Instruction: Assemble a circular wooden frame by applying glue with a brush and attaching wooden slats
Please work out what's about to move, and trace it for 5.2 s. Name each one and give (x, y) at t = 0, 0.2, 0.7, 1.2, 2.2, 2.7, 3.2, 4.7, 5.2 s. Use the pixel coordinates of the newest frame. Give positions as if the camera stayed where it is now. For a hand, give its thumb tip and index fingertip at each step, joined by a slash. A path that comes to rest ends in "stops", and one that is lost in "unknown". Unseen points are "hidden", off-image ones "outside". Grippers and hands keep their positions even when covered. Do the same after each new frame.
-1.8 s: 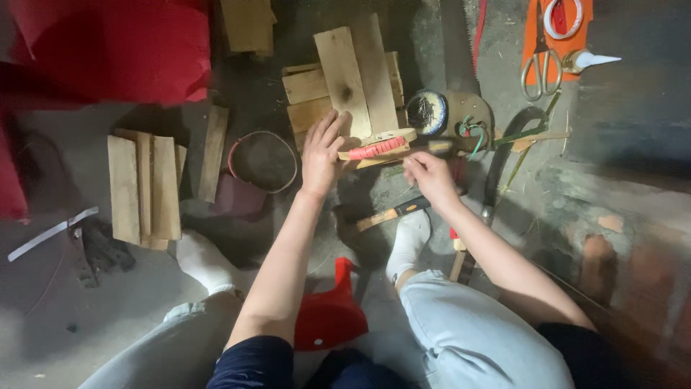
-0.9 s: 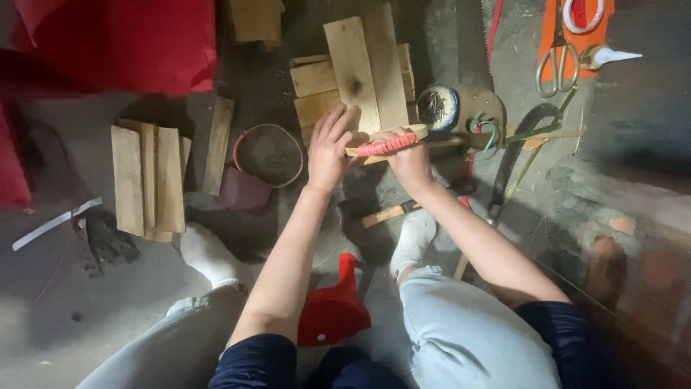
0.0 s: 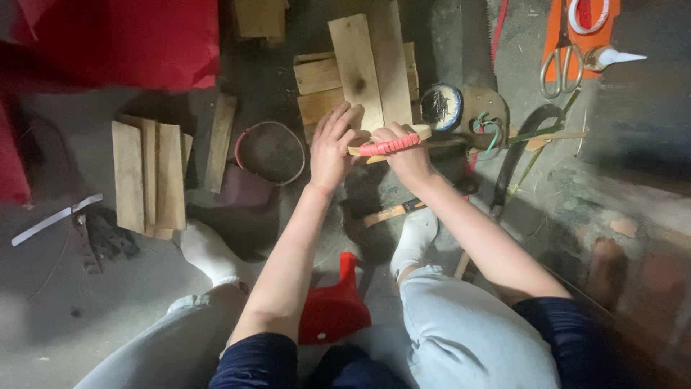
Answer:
claw hammer with wooden handle and black grip: (402, 209) (402, 209) (402, 209) (402, 209) (402, 209) (402, 209) (402, 209) (421, 222) (430, 182)
right hand: (374, 140)/(375, 139) (384, 142)/(381, 138) (383, 142)/(381, 136) (380, 142)/(384, 139) (381, 144)/(383, 137) (381, 144)/(380, 135) (381, 144)/(378, 141) (414, 227)/(411, 210) (416, 184)/(422, 167)

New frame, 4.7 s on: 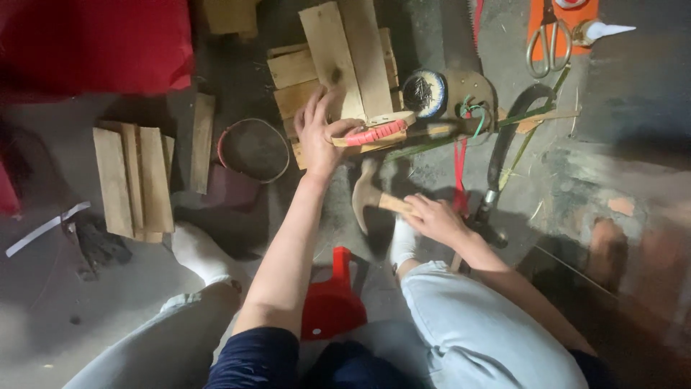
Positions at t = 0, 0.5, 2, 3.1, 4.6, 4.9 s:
claw hammer with wooden handle and black grip: (413, 211) (417, 168) (416, 155) (417, 158) (423, 159) (417, 160)
right hand: (407, 216)/(403, 200) (404, 172)/(409, 154) (406, 159)/(408, 143) (408, 162)/(413, 147) (416, 165)/(421, 150) (412, 164)/(415, 151)

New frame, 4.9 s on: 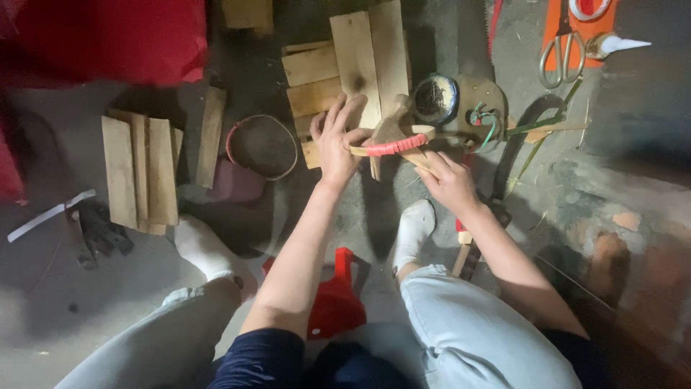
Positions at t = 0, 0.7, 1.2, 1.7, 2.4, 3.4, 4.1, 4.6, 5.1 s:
claw hammer with wooden handle and black grip: (426, 164) (430, 163) (439, 197) (426, 200) (429, 167) (434, 203) (418, 194) stops
left hand: (375, 141)/(373, 137) (376, 140)/(374, 137) (377, 140)/(375, 136) (379, 139)/(377, 134) (375, 138)/(372, 136) (374, 147)/(373, 123) (366, 149)/(341, 120) (376, 146)/(355, 114) (372, 148)/(353, 119)
right hand: (420, 168)/(424, 155) (421, 168)/(425, 155) (429, 197)/(433, 182) (421, 201)/(422, 188) (418, 168)/(425, 156) (422, 203)/(427, 190) (417, 150)/(427, 137) (430, 128)/(426, 116) (421, 132)/(420, 113)

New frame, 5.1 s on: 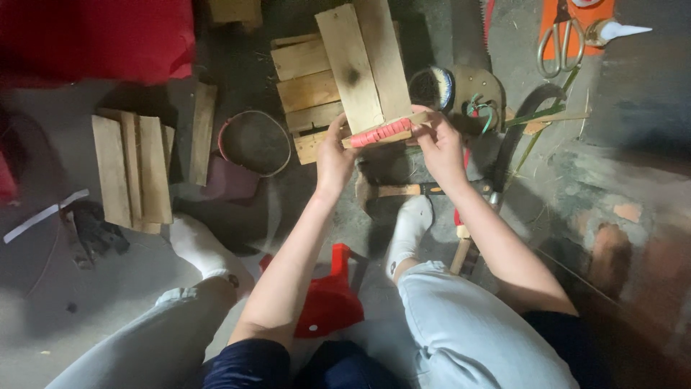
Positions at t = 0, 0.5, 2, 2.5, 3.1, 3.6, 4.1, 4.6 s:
left hand: (367, 143)/(348, 115) (355, 146)/(350, 136) (355, 141)/(349, 133) (353, 148)/(348, 131) (352, 148)/(352, 138) (354, 149)/(351, 141) (357, 149)/(351, 140) (362, 149)/(357, 139)
right hand: (417, 126)/(415, 107) (415, 128)/(411, 110) (433, 101)/(437, 106) (416, 153)/(414, 149) (383, 153)/(387, 147) (379, 140)/(377, 150) (372, 140)/(370, 135) (366, 140)/(366, 141)

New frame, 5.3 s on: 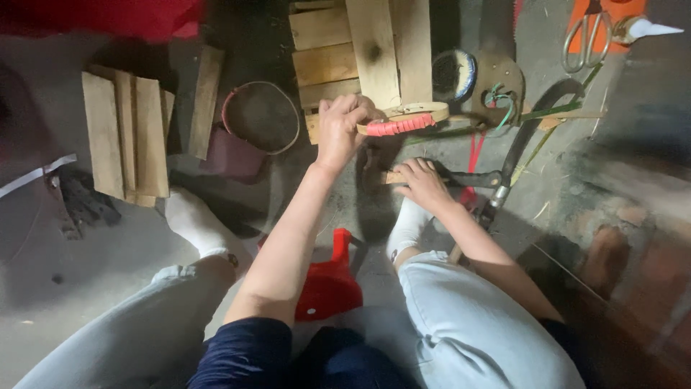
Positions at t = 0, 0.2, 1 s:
claw hammer with wooden handle and black grip: (423, 178) (425, 182) (431, 155)
right hand: (395, 189)/(396, 170) (400, 187)/(397, 173) (405, 155)/(416, 137)

